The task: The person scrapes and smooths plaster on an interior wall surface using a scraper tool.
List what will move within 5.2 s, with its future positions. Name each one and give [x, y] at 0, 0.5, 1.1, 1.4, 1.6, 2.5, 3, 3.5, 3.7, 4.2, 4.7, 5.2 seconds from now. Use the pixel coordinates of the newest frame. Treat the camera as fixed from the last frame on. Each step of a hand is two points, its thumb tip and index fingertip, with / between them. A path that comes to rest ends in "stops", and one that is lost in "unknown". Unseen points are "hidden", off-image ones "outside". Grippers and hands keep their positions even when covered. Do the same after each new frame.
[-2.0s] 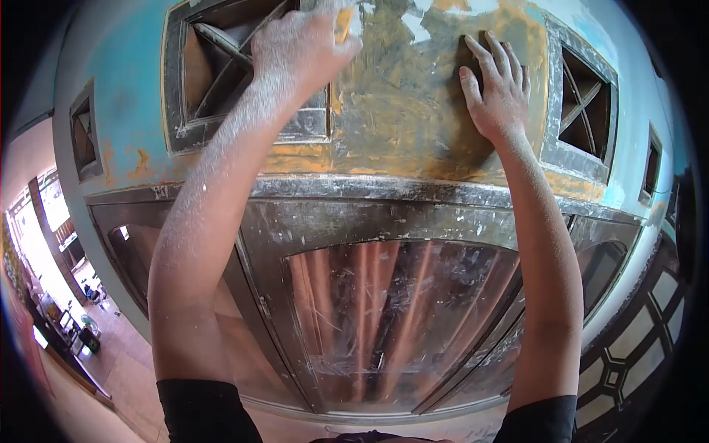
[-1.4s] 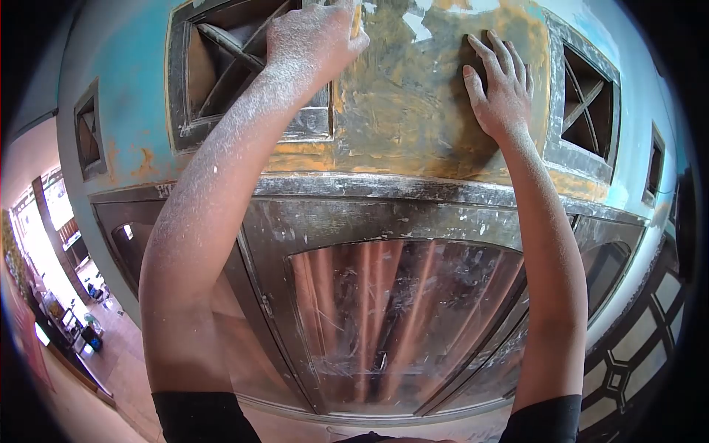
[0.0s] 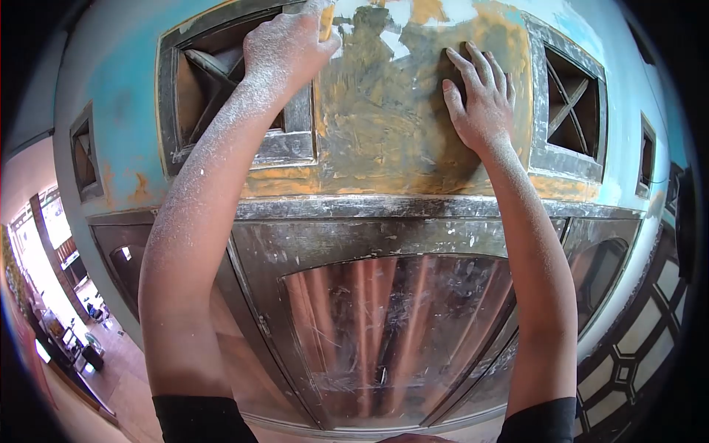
metal scraper with yellow handle: [327, 17] outside outside outside outside outside outside outside outside [465, 56] [468, 50] [524, 36]
left hand: [334, 40]/[321, 9] [323, 9]/outside outside outside outside outside outside outside outside [463, 94]/[454, 64] [453, 116]/[457, 64] [446, 101]/[461, 60]
right hand: [448, 82]/[451, 49] [446, 92]/[452, 57] [459, 103]/[459, 65] [459, 108]/[459, 69] [459, 109]/[459, 73] [461, 111]/[460, 75] [462, 113]/[460, 79] [463, 118]/[462, 83] [466, 121]/[467, 86] [469, 111]/[471, 74] [458, 80]/[465, 50] [526, 62]/[524, 41]

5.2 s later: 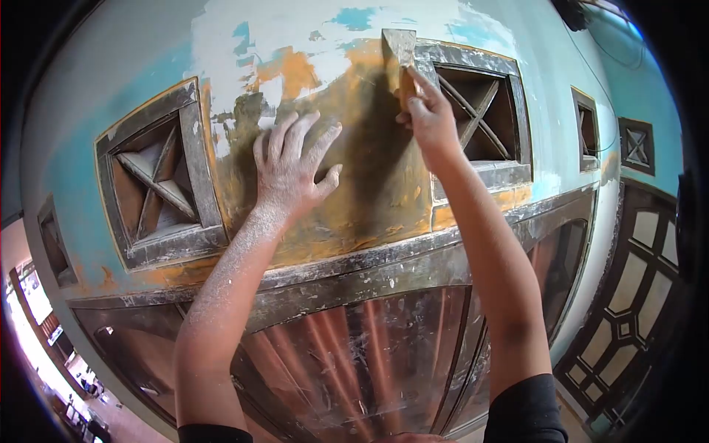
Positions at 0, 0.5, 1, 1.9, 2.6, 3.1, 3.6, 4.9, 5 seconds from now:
metal scraper with yellow handle: [404, 69] [392, 45] [383, 12] hidden outside [402, 3] [412, 7] [455, 21] [455, 31]
left hand: [330, 168]/[333, 125] [298, 99]/[293, 60] unknown
right hand: [408, 98]/[406, 73] [394, 67]/[402, 47] [383, 21]/[391, 13] [361, 3]/outside outside outside [414, 13]/[425, 9] [456, 35]/[462, 23] [456, 44]/[462, 30]

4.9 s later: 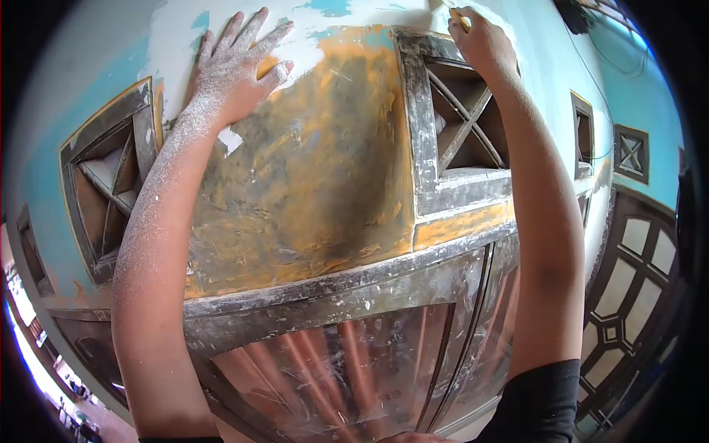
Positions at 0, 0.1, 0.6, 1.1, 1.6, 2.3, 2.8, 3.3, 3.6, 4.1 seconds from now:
metal scraper with yellow handle: [452, 11] [451, 22] [460, 23] [482, 16] [494, 29] [497, 29] [512, 44] [507, 58] [457, 44] [414, 43]
right hand: [452, 26]/[459, 13] [451, 36]/[459, 21] [459, 35]/[467, 23] [480, 22]/[484, 22] [494, 34]/[496, 31] [497, 32]/[498, 28] [511, 51]/[515, 45] [504, 69]/[507, 60] [459, 56]/[464, 41] [414, 67]/[419, 47]

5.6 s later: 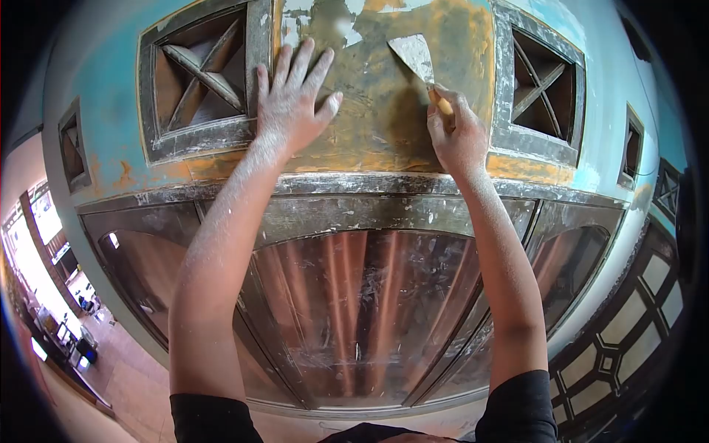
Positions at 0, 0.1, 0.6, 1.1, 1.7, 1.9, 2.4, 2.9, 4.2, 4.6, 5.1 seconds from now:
metal scraper with yellow handle: [429, 84] [417, 95] [385, 105] [352, 104] [350, 103] [349, 103] [348, 101] [397, 114] [423, 77] [410, 53] [393, 49]
left hand: [334, 93]/[330, 50] [329, 78]/[326, 37] [319, 71]/[318, 37] [310, 70]/[301, 38] [306, 73]/[301, 38] [305, 72]/[302, 37] [305, 73]/[303, 38] [340, 75]/[334, 34] [339, 59]/[332, 20] [345, 66]/[346, 29] [338, 62]/[339, 25]
right hand: [428, 111]/[436, 93] [422, 119]/[426, 99] [393, 130]/[391, 107] [356, 132]/[359, 112] [351, 131]/[358, 109] [351, 131]/[358, 109] [350, 129]/[357, 109] [396, 140]/[403, 120] [435, 95]/[436, 79] [419, 75]/[410, 47] [398, 74]/[394, 59]

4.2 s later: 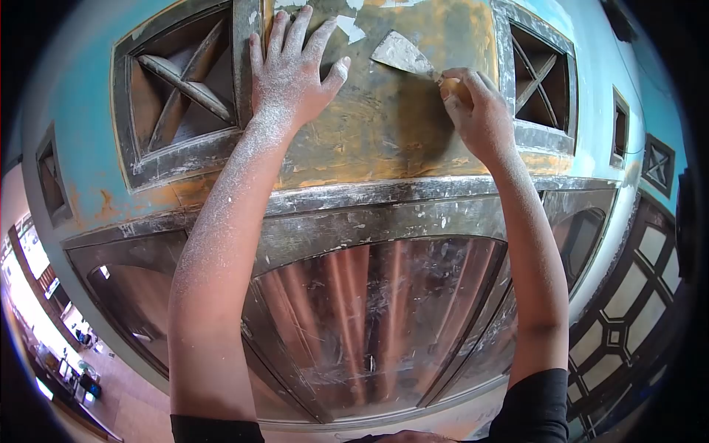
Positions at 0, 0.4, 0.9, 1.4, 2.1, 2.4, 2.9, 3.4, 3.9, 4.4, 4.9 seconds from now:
metal scraper with yellow handle: [432, 75] [418, 50] [399, 46] [398, 47] [434, 63] [440, 57] [411, 67] [385, 67] [382, 62] [384, 66] [396, 96]
left hand: [339, 59]/[332, 15] [346, 66]/[347, 25] [339, 62]/[339, 20] [338, 61]/[338, 21] [336, 61]/[338, 24] [336, 60]/[337, 25] [334, 61]/[338, 25] [332, 60]/[338, 24] [332, 59]/[338, 23] [333, 61]/[339, 24] [374, 110]/[385, 71]
right hand: [445, 94]/[445, 77] [429, 74]/[418, 43] [407, 72]/[399, 57] [404, 75]/[392, 46] [448, 82]/[427, 59] [456, 71]/[437, 51] [414, 81]/[398, 56] [380, 78]/[369, 62] [378, 74]/[369, 60] [379, 80]/[370, 61] [392, 122]/[384, 84]

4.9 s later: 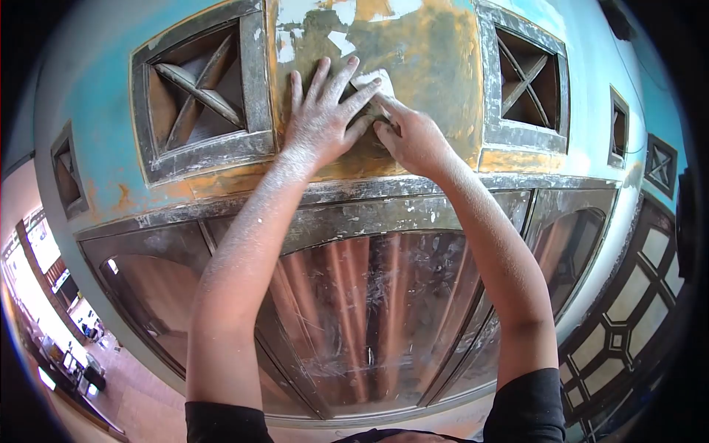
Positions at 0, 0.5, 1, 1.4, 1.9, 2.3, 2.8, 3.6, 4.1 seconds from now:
metal scraper with yellow handle: [383, 102] [415, 117] [414, 31] [401, 20] [401, 40] [406, 20] [400, 19] stops
left hand: [365, 115]/[373, 80] [372, 110]/[372, 101] [332, 70]/[325, 35] [338, 75]/[332, 35] [346, 114]/[359, 74] [308, 50]/[308, 20] unknown
right hand: [379, 126]/[372, 92] [470, 105]/[413, 102] [395, 34]/[395, 38] [384, 18]/[382, 35] [408, 10]/[394, 30] outside/[410, 5] outside/[400, 7] stops

